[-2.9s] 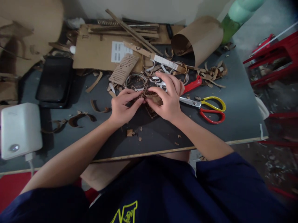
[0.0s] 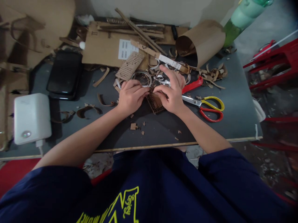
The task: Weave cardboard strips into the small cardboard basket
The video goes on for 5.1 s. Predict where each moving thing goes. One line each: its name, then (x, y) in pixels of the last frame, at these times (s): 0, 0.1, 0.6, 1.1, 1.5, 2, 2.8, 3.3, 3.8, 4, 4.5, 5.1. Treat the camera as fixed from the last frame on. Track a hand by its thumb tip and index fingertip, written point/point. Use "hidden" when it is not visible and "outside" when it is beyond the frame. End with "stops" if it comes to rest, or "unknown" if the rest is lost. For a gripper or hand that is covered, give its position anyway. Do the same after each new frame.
right hand: (156, 91)/(153, 92) (155, 91)/(153, 92) (156, 90)/(156, 91) (162, 84)/(162, 85) (157, 88)/(154, 90) (153, 93)/(151, 95) (150, 95)/(149, 90) (153, 91)/(151, 93) (156, 92)/(155, 94) (159, 88)/(159, 90) (158, 89)/(158, 86) (153, 94)/(151, 96)

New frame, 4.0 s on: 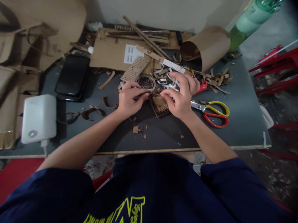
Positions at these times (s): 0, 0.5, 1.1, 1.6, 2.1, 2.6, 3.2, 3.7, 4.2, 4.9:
narrow corrugated cardboard strip: (153, 92) (157, 92) (156, 95) (155, 95) (155, 94) (147, 94) (156, 95) (156, 96) (157, 94) (159, 98)
left hand: (148, 92)/(149, 91) (150, 97)/(152, 94) (154, 100)/(153, 96) (151, 100)/(153, 100) (148, 96)/(150, 97) (146, 92)/(150, 95) (154, 101)/(154, 100) (152, 100)/(153, 101) (151, 97)/(152, 102) (152, 96)/(151, 106)
right hand: (163, 92)/(162, 94) (161, 92)/(161, 90) (156, 98)/(155, 99) (155, 99)/(155, 101) (160, 94)/(160, 96) (172, 85)/(174, 70) (156, 99)/(156, 99) (157, 99)/(156, 100) (155, 101)/(153, 99) (153, 103)/(151, 102)

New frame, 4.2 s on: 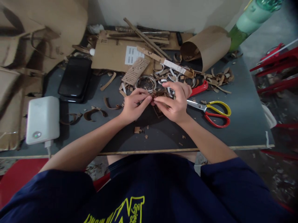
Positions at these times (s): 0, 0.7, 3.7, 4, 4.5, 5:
narrow corrugated cardboard strip: (158, 94) (160, 98) (150, 93) (151, 94) (150, 93) (148, 91)
left hand: (152, 97)/(153, 103) (152, 96)/(152, 106) (152, 97)/(150, 97) stops

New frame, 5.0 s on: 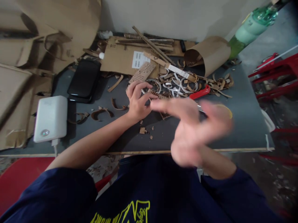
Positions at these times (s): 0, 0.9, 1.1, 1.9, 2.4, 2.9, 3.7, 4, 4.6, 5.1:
narrow corrugated cardboard strip: (154, 94) (157, 97) (157, 97) (159, 98) (158, 98) (159, 93) (160, 93) (164, 91) (170, 94) (163, 106)
left hand: (156, 99)/(155, 98) (158, 101)/(155, 100) (158, 101)/(154, 101) (162, 105)/(156, 103) (161, 106)/(158, 103) (150, 93)/(149, 93) (154, 96)/(153, 90) (154, 96)/(152, 90) (160, 101)/(158, 103) (162, 116)/(149, 121)

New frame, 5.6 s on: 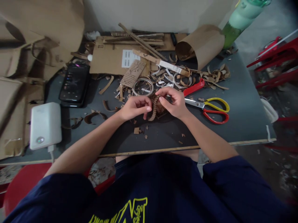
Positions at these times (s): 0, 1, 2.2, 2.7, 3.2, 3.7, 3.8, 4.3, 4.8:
narrow corrugated cardboard strip: (154, 108) (150, 92) (152, 89) (148, 84) (138, 79) (140, 95) (141, 96) (152, 97) (153, 101)
scissors with red and yellow handles: (203, 105) (203, 106) (203, 119) (185, 121) (196, 113) (210, 111) (209, 111) (183, 120) (178, 121)
left hand: (154, 110)/(150, 110) (146, 91)/(147, 98) (146, 95)/(145, 90) (148, 99)/(143, 97) (141, 92)/(145, 89) (148, 97)/(146, 91) (150, 99)/(148, 94) (151, 102)/(150, 99) (151, 105)/(150, 101)
right hand: (160, 98)/(156, 95) (216, 114)/(213, 106) (207, 139)/(206, 131) (196, 133)/(184, 134) (188, 122)/(197, 123) (201, 119)/(214, 118) (199, 120)/(213, 119) (177, 129)/(194, 135) (172, 130)/(191, 137)

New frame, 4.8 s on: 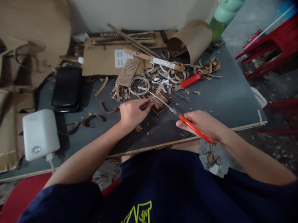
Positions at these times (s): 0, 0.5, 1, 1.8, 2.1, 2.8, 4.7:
narrow corrugated cardboard strip: (152, 98) (156, 101) (155, 103) (153, 103) (153, 103) (152, 101) (153, 99)
scissors with red and yellow handles: (178, 115) (178, 113) (181, 112) (179, 112) (178, 114) (177, 113) (191, 109)
left hand: (150, 103)/(149, 99) (155, 105)/(153, 102) (154, 107)/(153, 104) (153, 106)/(152, 104) (153, 105)/(151, 103) (152, 103)/(147, 97) (155, 102)/(152, 99)
right hand: (173, 124)/(191, 129) (172, 122)/(191, 126) (178, 123)/(185, 125) (175, 118)/(184, 125) (174, 120)/(184, 127) (173, 122)/(181, 127) (185, 118)/(197, 123)

